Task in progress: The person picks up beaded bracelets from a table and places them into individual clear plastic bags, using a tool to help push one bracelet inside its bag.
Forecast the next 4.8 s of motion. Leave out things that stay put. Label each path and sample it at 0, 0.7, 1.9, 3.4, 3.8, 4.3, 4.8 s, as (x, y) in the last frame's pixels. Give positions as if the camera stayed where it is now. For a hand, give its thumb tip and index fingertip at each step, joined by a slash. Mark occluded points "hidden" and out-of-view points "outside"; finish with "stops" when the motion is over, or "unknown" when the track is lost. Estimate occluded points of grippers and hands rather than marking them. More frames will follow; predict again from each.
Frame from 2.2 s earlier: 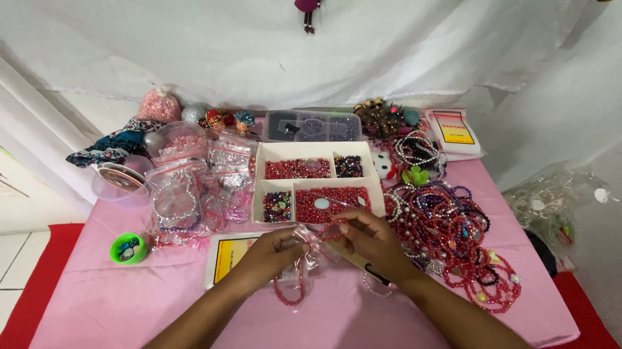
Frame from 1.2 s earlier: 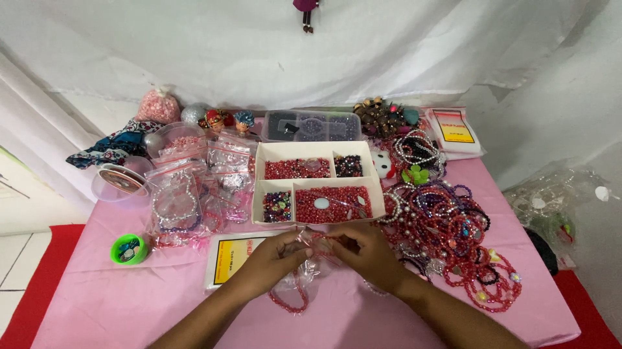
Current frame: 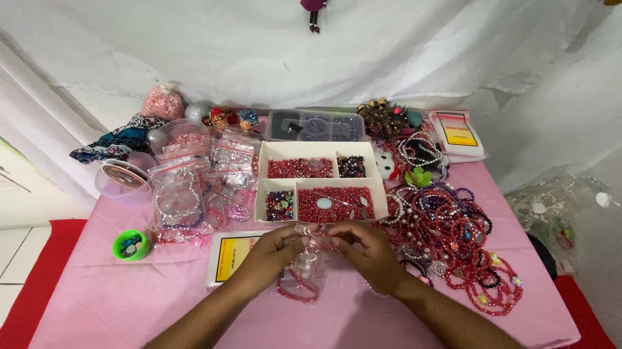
clear plastic zip bag: (302, 266) (310, 271) (313, 265) (313, 273) (320, 270) (319, 267) (318, 258)
long red bead bracelet: (302, 272) (309, 276) (313, 272) (312, 278) (319, 276) (318, 273) (317, 264)
left hand: (307, 240)/(318, 227) (315, 252)/(323, 235) (311, 246)/(323, 226) (310, 240)/(315, 236) (311, 243)/(315, 238) (310, 244)/(312, 235) (294, 236)/(293, 229)
right hand: (334, 240)/(328, 236) (341, 238)/(334, 237) (325, 255)/(330, 251) (328, 249)/(329, 248) (334, 244)/(334, 242) (336, 242)/(333, 235) (340, 238)/(332, 227)

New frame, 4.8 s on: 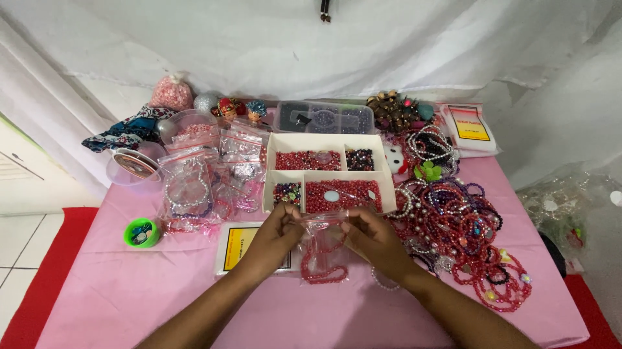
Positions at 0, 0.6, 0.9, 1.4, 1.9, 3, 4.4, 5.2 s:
clear plastic zip bag: (324, 250) (334, 252) (333, 263) (327, 275) (327, 277) (321, 268) (313, 250) (319, 248)
long red bead bracelet: (323, 256) (334, 257) (332, 270) (326, 283) (325, 285) (319, 274) (312, 255) (319, 254)
left hand: (300, 227)/(299, 220) (312, 229)/(308, 230) (321, 241)/(317, 242) (326, 252)/(320, 250) (327, 253)/(321, 248) (315, 238)/(319, 236) (299, 219)/(297, 220) (302, 222)/(299, 223)
right hand: (346, 231)/(338, 220) (350, 228)/(344, 226) (335, 240)/(331, 223) (330, 250)/(328, 247) (332, 251)/(327, 246) (331, 245)/(329, 241) (343, 229)/(341, 231) (349, 226)/(347, 229)

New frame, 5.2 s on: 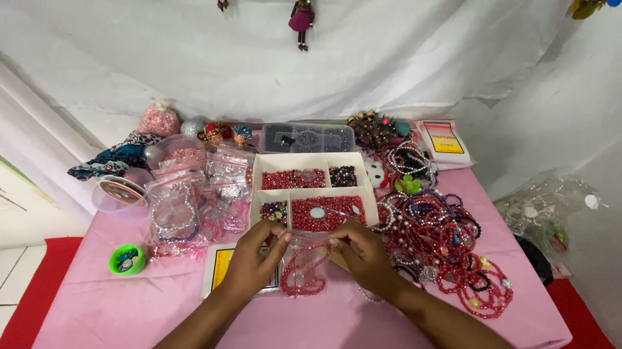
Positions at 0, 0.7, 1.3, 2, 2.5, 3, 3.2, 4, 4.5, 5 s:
clear plastic zip bag: (305, 264) (275, 220) (177, 196) (180, 204) stops
long red bead bracelet: (304, 269) (272, 225) (178, 200) (181, 203) stops
clear plastic zip bag: hidden hidden hidden hidden (300, 259) (304, 259) (308, 258) (317, 246) (304, 230) (306, 219)
left hand: (287, 238)/(284, 239) (266, 226)/(262, 209) (161, 188)/(118, 166) (222, 199)/(214, 179) (288, 254)/(287, 249) (293, 285)/(302, 252) (294, 285)/(304, 251) (308, 292)/(313, 237) (287, 235)/(298, 227) (273, 224)/(280, 223)
right hand: (333, 240)/(331, 243) (340, 235)/(335, 226) (337, 233)/(333, 235) (323, 245)/(321, 244) (314, 276)/(317, 260) (316, 270)/(316, 266) (318, 267)/(319, 266) (346, 231)/(343, 227) (339, 232)/(337, 223) (340, 231)/(339, 228)

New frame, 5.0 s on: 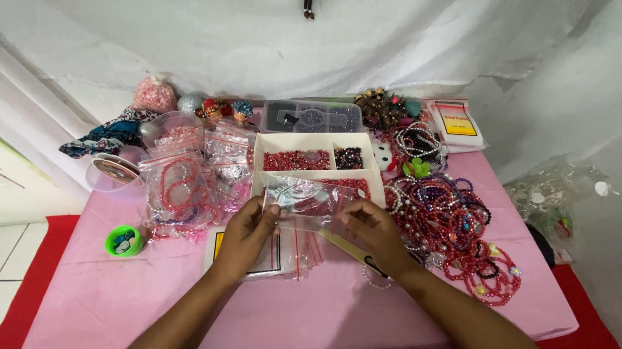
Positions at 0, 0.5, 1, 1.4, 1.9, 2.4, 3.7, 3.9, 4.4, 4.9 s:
clear plastic zip bag: (307, 205) (309, 204) (307, 227) (306, 226) (309, 217) (307, 219) (300, 214) (308, 221) (303, 219) (319, 244)
left hand: (273, 209)/(280, 208) (270, 208)/(276, 203) (320, 269)/(312, 258) (317, 266)/(310, 262) (295, 241)/(291, 241) (297, 242)/(291, 241) (278, 216)/(275, 189) (284, 223)/(288, 217) (267, 211)/(269, 206) (329, 276)/(321, 228)
right hand: (343, 217)/(342, 214) (343, 218)/(343, 220) (319, 260)/(321, 261) (319, 258)/(319, 265) (329, 233)/(330, 240) (319, 263)/(319, 261) (331, 234)/(321, 209) (333, 227)/(320, 214) (324, 245)/(323, 208) (323, 244)/(323, 235)

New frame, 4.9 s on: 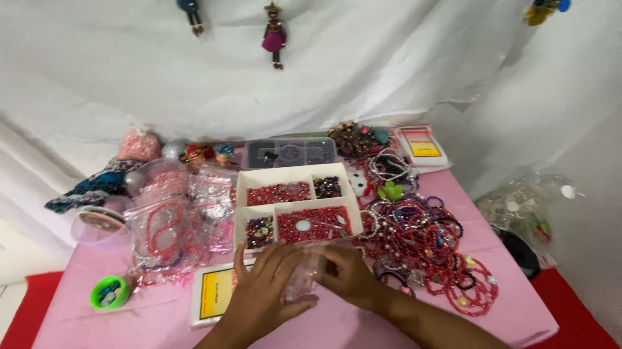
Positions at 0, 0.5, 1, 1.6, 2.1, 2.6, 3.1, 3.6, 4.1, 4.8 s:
clear plastic zip bag: (303, 271) (257, 256) (253, 242) (262, 249) (261, 247) (261, 248) (262, 245) (260, 258) (275, 274) (278, 302)
bunch of red and purple bracelets: (416, 226) (416, 226) (416, 219) (452, 188) (425, 236) (417, 229) stops
red bracelet with pink charm: hidden hidden hidden hidden (434, 295) (434, 295) (432, 291) (419, 257) (315, 250) (298, 274)
left hand: (317, 302)/(304, 256) (254, 255)/(256, 255) (251, 243)/(254, 245) (262, 250)/(264, 253) (262, 250)/(265, 255) (262, 249)/(264, 257) (261, 248)/(264, 252) (264, 250)/(259, 261) (270, 252)/(253, 227) (282, 262)/(294, 256)
right hand: (307, 271)/(307, 263) (364, 216)/(362, 211) (409, 248)/(411, 225) (462, 186)/(458, 169) (432, 220)/(426, 210) (428, 290)/(445, 304) (420, 302)/(431, 303) (424, 246)/(421, 250) (329, 234)/(325, 240) (316, 263)/(310, 267)

